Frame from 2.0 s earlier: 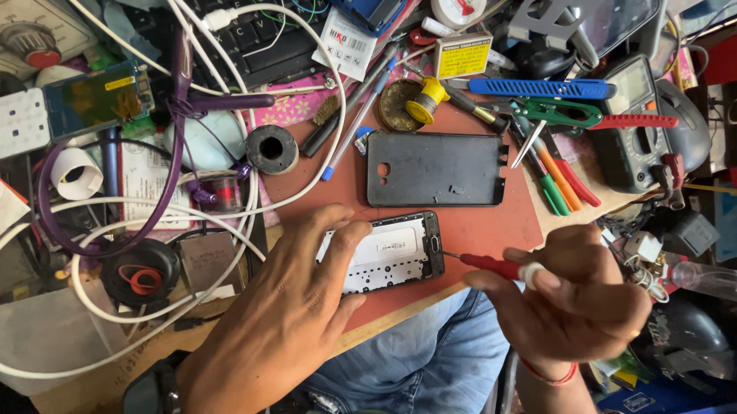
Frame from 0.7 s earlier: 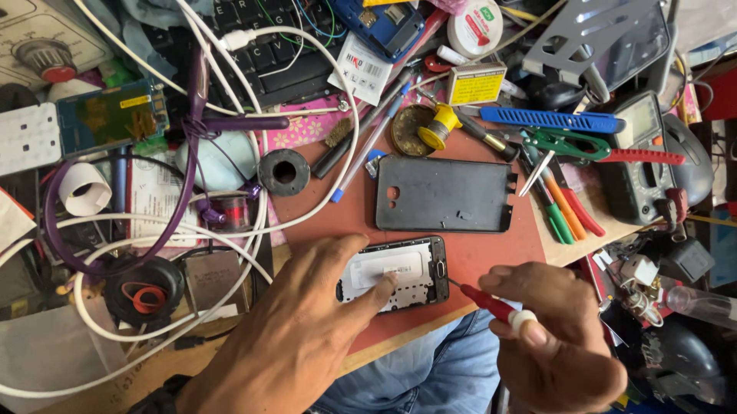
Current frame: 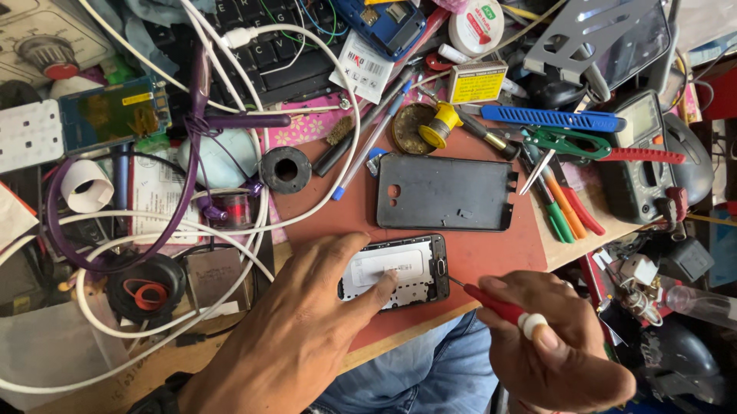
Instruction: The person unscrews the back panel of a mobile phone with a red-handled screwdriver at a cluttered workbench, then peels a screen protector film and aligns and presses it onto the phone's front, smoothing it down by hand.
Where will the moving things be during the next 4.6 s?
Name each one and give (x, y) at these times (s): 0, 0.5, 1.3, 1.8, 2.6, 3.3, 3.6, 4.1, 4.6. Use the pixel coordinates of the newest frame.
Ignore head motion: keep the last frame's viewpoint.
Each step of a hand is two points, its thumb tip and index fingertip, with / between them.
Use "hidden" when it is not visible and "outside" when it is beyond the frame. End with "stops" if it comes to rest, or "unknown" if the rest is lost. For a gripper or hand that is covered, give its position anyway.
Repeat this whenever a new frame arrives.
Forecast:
red-handled screwdriver: (497, 306) (529, 251) (520, 301) (525, 303) (520, 299) (516, 300) (516, 302) (515, 303) (516, 319)
right hand: (478, 307)/(547, 321) (512, 244)/(603, 283) (515, 296)/(597, 311) (518, 304)/(599, 310) (511, 300)/(594, 304) (507, 298)/(590, 308) (509, 298)/(588, 310) (507, 298)/(592, 311) (508, 317)/(572, 314)

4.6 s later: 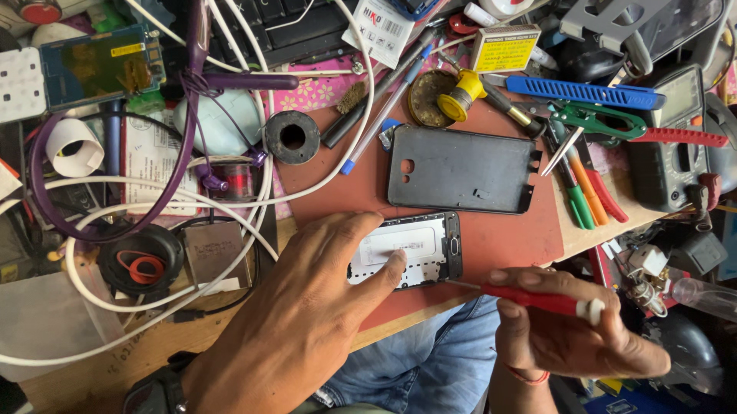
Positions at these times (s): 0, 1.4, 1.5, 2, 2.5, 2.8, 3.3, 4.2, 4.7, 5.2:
red-handled screwdriver: (530, 298) (497, 355) (494, 353) (491, 357) (563, 234) (540, 219) (583, 277) (550, 313) stops
opened phone with white inner plate: (398, 252) (385, 295) (384, 294) (384, 300) (396, 264) (396, 257) (395, 262) (396, 271) stops
left hand: (359, 298)/(393, 255) (358, 349)/(384, 295) (355, 347)/(383, 295) (355, 351)/(384, 299) (357, 311)/(390, 265) (357, 302)/(389, 260) (357, 308)/(389, 263) (364, 324)/(390, 272) stops
right hand: (520, 296)/(591, 294) (496, 374)/(573, 379) (505, 372)/(560, 373) (476, 357)/(552, 377) (553, 223)/(660, 273) (537, 210)/(640, 252) (577, 271)/(671, 309) (544, 303)/(630, 344) stops

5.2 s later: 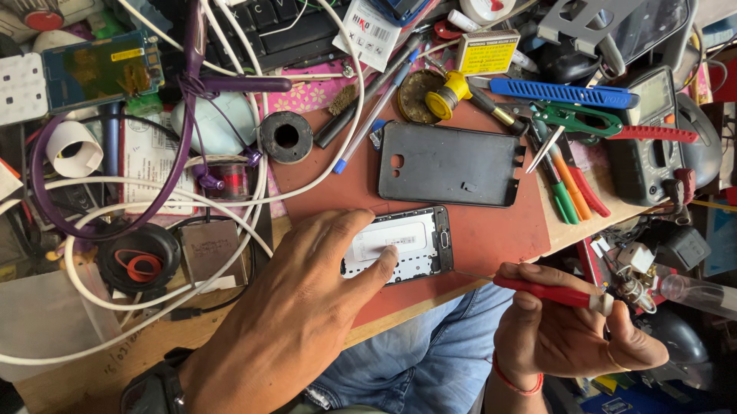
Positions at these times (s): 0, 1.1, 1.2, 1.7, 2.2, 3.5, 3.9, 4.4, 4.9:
red-handled screwdriver: (536, 289) (517, 295) (508, 291) (497, 291) (492, 288) (537, 311) (512, 100) (476, 68) (474, 85)
opened phone with white inner plate: (389, 246) (388, 249) (388, 251) (377, 268) (374, 261) (380, 288) (383, 282) (372, 303) (384, 296)
left hand: (359, 295)/(385, 248) (361, 299)/(383, 250) (359, 302)/(384, 253) (343, 319)/(371, 272) (337, 309)/(368, 265) (339, 330)/(373, 288) (337, 329)/(375, 285) (372, 370)/(386, 321) (387, 345)/(408, 309)
right hand: (529, 280)/(609, 315) (502, 296)/(615, 313) (491, 295)/(583, 291) (515, 308)/(571, 316) (513, 300)/(554, 311) (562, 330)/(645, 373) (553, 139)/(584, 131) (525, 123)/(518, 104) (532, 134)/(525, 119)

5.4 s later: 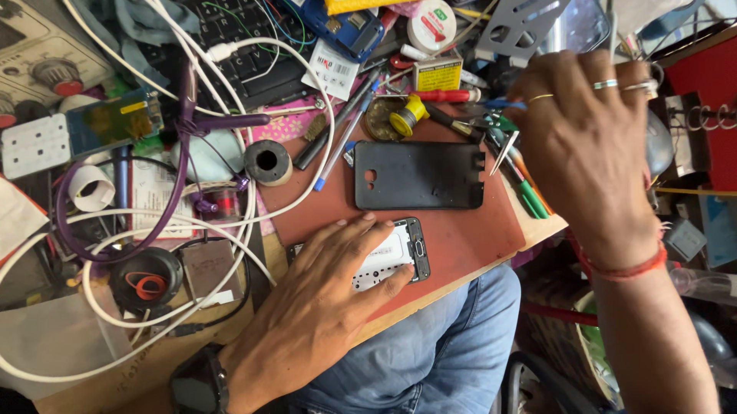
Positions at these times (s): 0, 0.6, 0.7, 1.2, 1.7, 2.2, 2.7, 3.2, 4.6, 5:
blue utility knife: (512, 105) (493, 221) (494, 219) (500, 209) (499, 208) (496, 205) (487, 185) (486, 177) stops
opened phone with white inner plate: (363, 256) (376, 230) (378, 227) (378, 227) (378, 225) (377, 225) (377, 220) stops
left hand: (373, 302)/(405, 269) (399, 274)/(423, 235) (402, 272)/(424, 233) (405, 272)/(424, 232) (405, 268)/(424, 230) (399, 266)/(423, 229) (385, 257)/(424, 229) (390, 252)/(425, 223) stops
right hand: (513, 114)/(527, 104) (500, 236)/(492, 221) (491, 254)/(470, 232) (480, 262)/(449, 224) (482, 263)/(448, 224) (477, 255)/(448, 222) (466, 243)/(441, 217) (457, 231)/(439, 212) stops

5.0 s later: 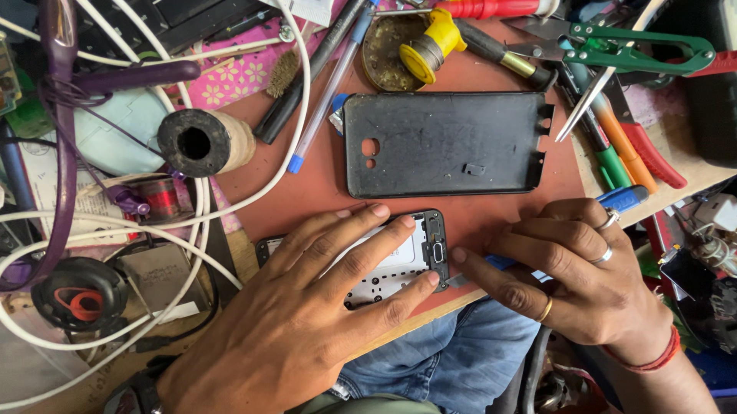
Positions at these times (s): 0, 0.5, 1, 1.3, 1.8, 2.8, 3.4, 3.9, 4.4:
blue utility knife: (550, 235) (547, 239) (558, 244) (575, 267) (522, 289) (497, 284) (505, 273) (511, 265) (550, 266)
opened phone with white inner plate: (355, 262) (354, 263) (361, 263) (361, 264) (345, 271) (327, 282) (329, 280) (332, 273) (341, 265)
left hand: (365, 327)/(430, 276) (368, 320)/(429, 279) (398, 329)/(441, 288) (396, 328)/(439, 289) (386, 339)/(419, 305) (363, 341)/(390, 310) (363, 342)/(389, 314) (369, 335)/(394, 296) (375, 324)/(410, 280)
right hand: (486, 275)/(456, 255) (481, 277)/(455, 253) (492, 284)/(466, 256) (496, 284)/(495, 257) (478, 293)/(447, 273) (465, 291)/(434, 274) (459, 299)/(430, 279) (461, 321)/(434, 283) (472, 296)/(471, 277)

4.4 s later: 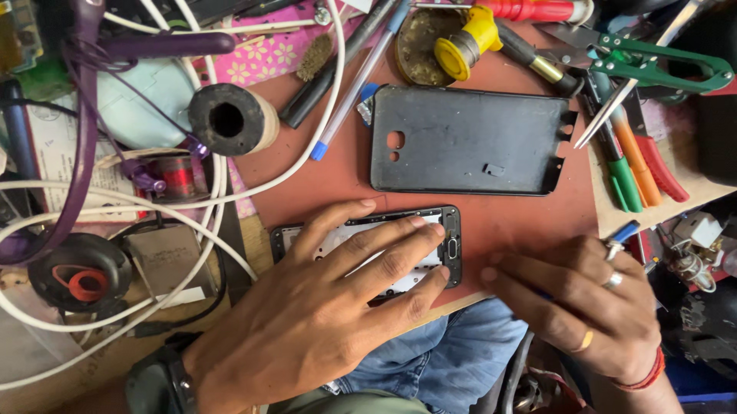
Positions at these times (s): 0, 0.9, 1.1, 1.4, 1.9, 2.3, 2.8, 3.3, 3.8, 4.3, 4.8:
blue utility knife: (573, 267) (603, 248) (598, 239) (595, 229) (582, 230) (580, 229) (567, 231) (556, 225) (550, 226) (547, 222) (549, 214)
opened phone with white inner plate: (368, 255) (394, 247) (391, 245) (387, 243) (386, 245) (386, 245) (382, 244) (378, 241) (375, 242) (372, 240) (373, 235)
left hand: (400, 315)/(437, 274) (423, 308)/(463, 264) (422, 305)/(460, 260) (418, 310)/(455, 261) (420, 311)/(454, 262) (420, 312)/(455, 262) (422, 313)/(449, 263) (414, 317)/(441, 258) (407, 305)/(439, 260) stops
right hand: (493, 292)/(495, 273) (515, 283)/(508, 248) (515, 282)/(503, 250) (504, 283)/(492, 246) (502, 283)/(486, 246) (499, 281)/(485, 247) (474, 279)/(469, 265) (461, 269)/(481, 264) (459, 271)/(475, 263) (459, 277)/(465, 262) (463, 274)/(464, 259)

